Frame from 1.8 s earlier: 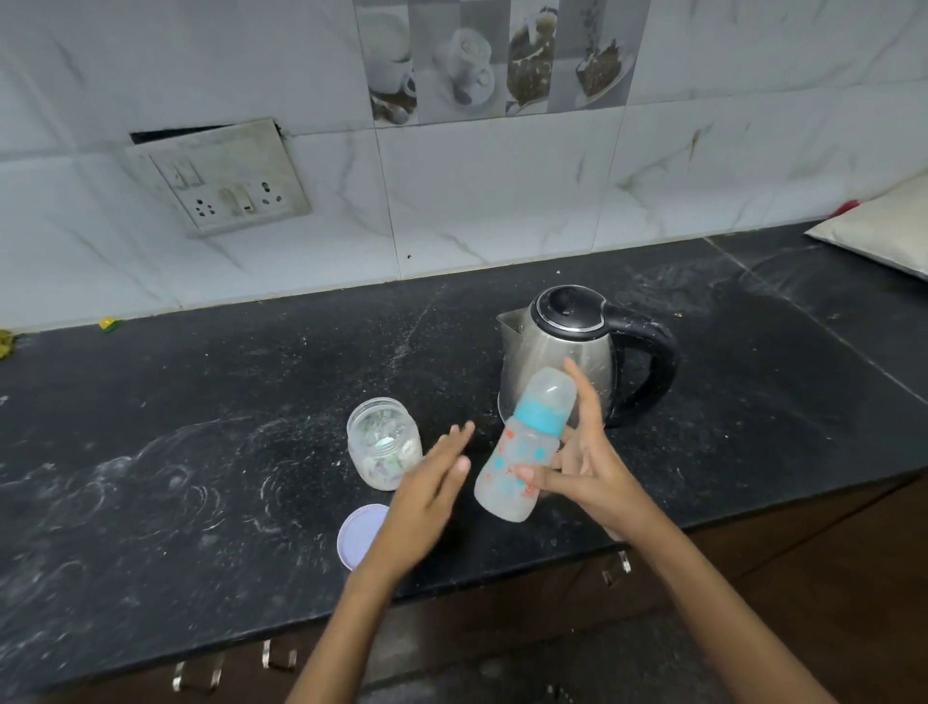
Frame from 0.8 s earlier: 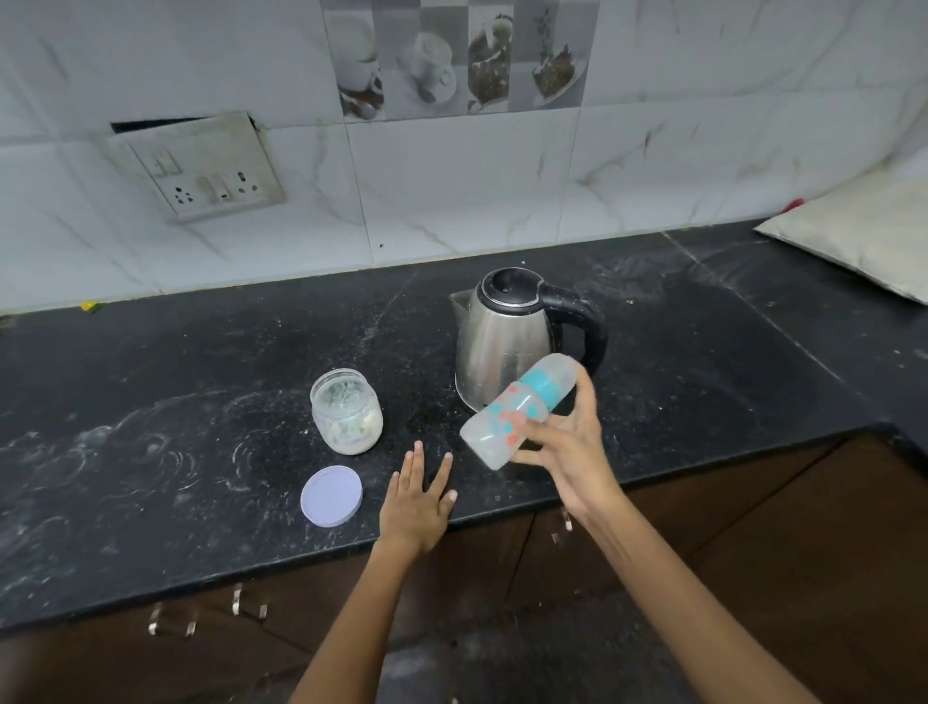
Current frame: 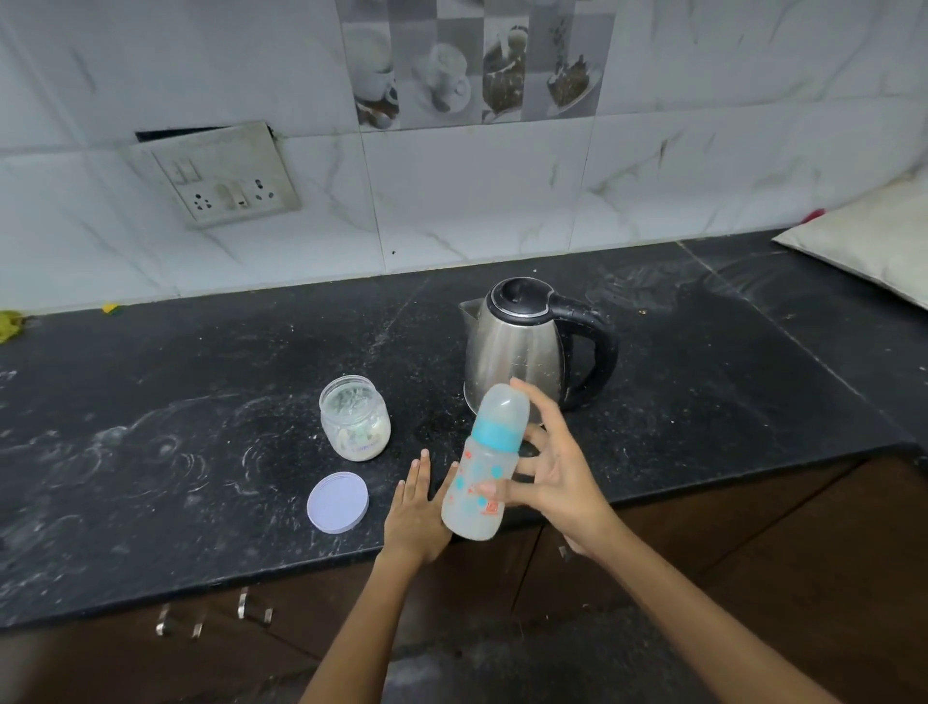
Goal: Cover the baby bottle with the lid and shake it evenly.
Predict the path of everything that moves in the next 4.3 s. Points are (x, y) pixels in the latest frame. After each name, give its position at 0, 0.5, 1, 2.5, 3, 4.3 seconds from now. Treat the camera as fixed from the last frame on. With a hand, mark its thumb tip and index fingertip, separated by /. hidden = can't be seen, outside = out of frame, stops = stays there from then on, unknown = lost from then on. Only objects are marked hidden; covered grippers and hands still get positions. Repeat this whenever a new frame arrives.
baby bottle with blue collar: (486, 463) (501, 460) (486, 473) (538, 460) (543, 437) (506, 448)
right hand: (481, 485)/(517, 381) (496, 481)/(534, 385) (483, 491)/(518, 391) (528, 444)/(521, 445) (574, 422)/(521, 407) (489, 476)/(545, 395)

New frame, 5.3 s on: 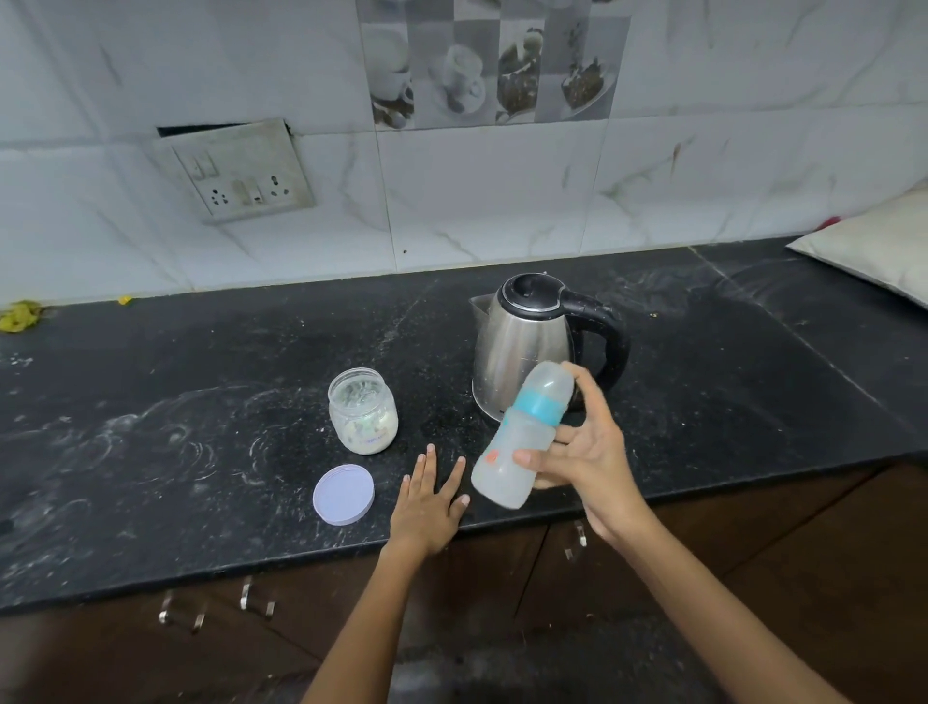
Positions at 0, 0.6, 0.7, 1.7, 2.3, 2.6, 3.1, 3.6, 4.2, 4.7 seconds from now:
baby bottle with blue collar: (523, 435) (541, 417) (517, 453) (552, 425) (511, 473) (541, 454) (559, 465) (558, 477) (535, 467) (516, 476)
right hand: (512, 465)/(553, 370) (529, 442)/(580, 361) (510, 476)/(553, 383) (543, 446)/(599, 380) (506, 495)/(529, 424) (534, 450)/(518, 442) (557, 473)/(550, 449) (553, 467)/(541, 452) (553, 450)/(537, 429) (513, 494)/(551, 404)

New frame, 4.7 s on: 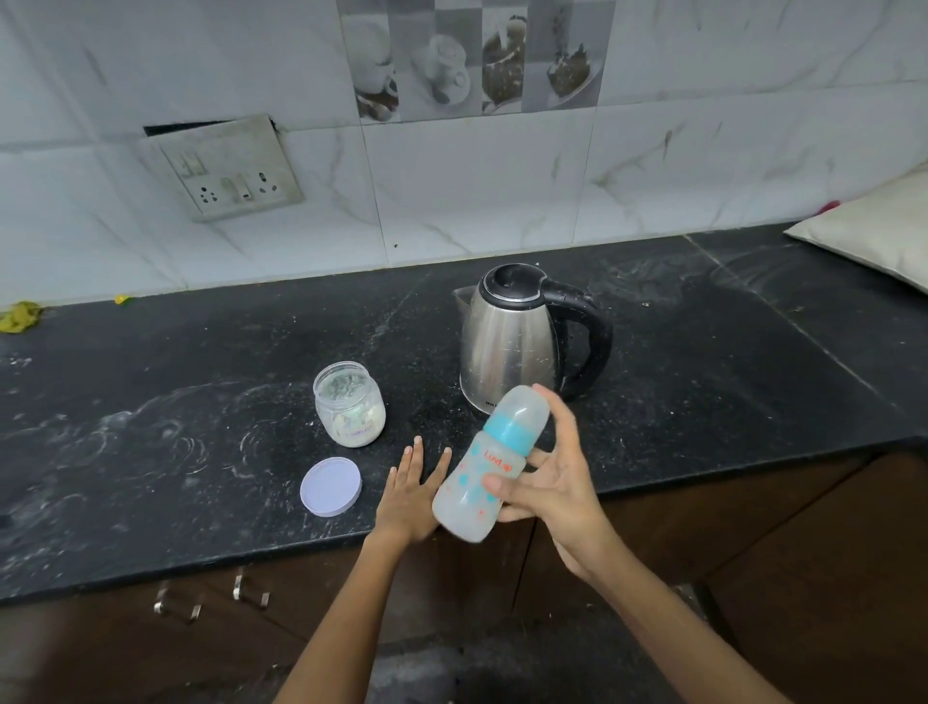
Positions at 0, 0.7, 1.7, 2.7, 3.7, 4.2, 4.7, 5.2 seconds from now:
baby bottle with blue collar: (490, 464) (533, 436) (488, 473) (521, 420) (488, 466) (506, 426) (510, 431) (534, 449)
right hand: (486, 483)/(526, 393) (519, 452)/(568, 384) (481, 475)/(512, 394) (516, 429)/(555, 365) (486, 468)/(517, 390) (506, 430)/(544, 367) (521, 427)/(510, 404) (526, 452)/(540, 413)

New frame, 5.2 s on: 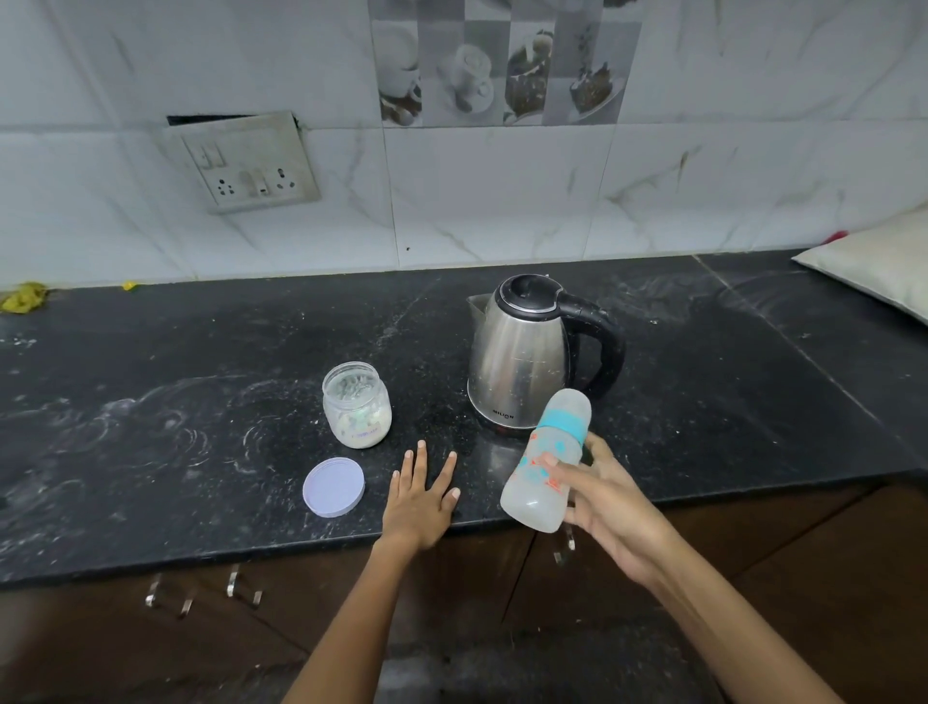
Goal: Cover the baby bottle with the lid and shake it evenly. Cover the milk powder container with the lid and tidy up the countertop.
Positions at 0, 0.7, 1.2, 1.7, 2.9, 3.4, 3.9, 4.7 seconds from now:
baby bottle with blue collar: (547, 462) (553, 429) (531, 435) (497, 445) (468, 442) stops
round lavender jar lid: (334, 486) (334, 486) (334, 486) (334, 486) (357, 459) (380, 372) (351, 390) (354, 388)
left hand: (453, 485)/(448, 448) (453, 485)/(448, 447) (452, 489)/(446, 447) (454, 486)/(448, 447) (380, 471)/(337, 420) (380, 420)/(319, 376) (378, 409)/(335, 379) (377, 414)/(335, 382)
right hand: (538, 464)/(551, 425) (538, 437)/(601, 388) (515, 442)/(568, 388) (482, 468)/(520, 388) (371, 429)/(354, 436) (354, 385)/(375, 339) (360, 405)/(327, 375) (326, 400)/(362, 371)

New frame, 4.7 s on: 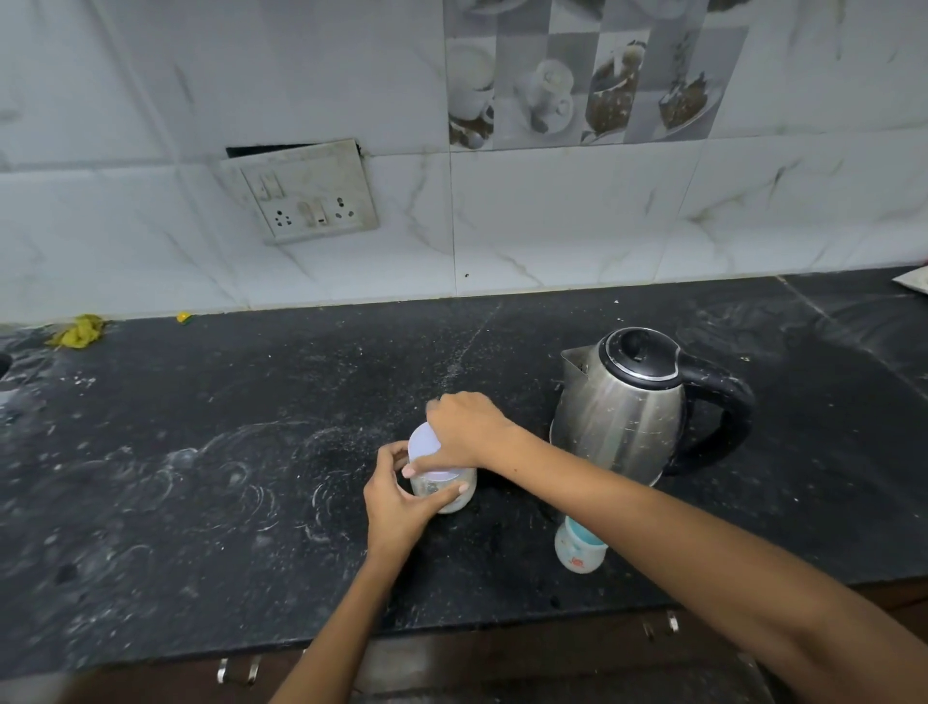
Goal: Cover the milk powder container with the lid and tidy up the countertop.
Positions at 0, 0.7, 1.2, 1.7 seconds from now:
baby bottle with blue collar: (581, 541) (581, 541) (589, 535) (526, 465)
left hand: (466, 486)/(416, 447) (466, 491)/(417, 447) (461, 491)/(412, 446) (429, 498)/(409, 438)
right hand: (410, 472)/(446, 435) (432, 475)/(462, 437) (586, 547)/(578, 490) (521, 471)/(521, 429)

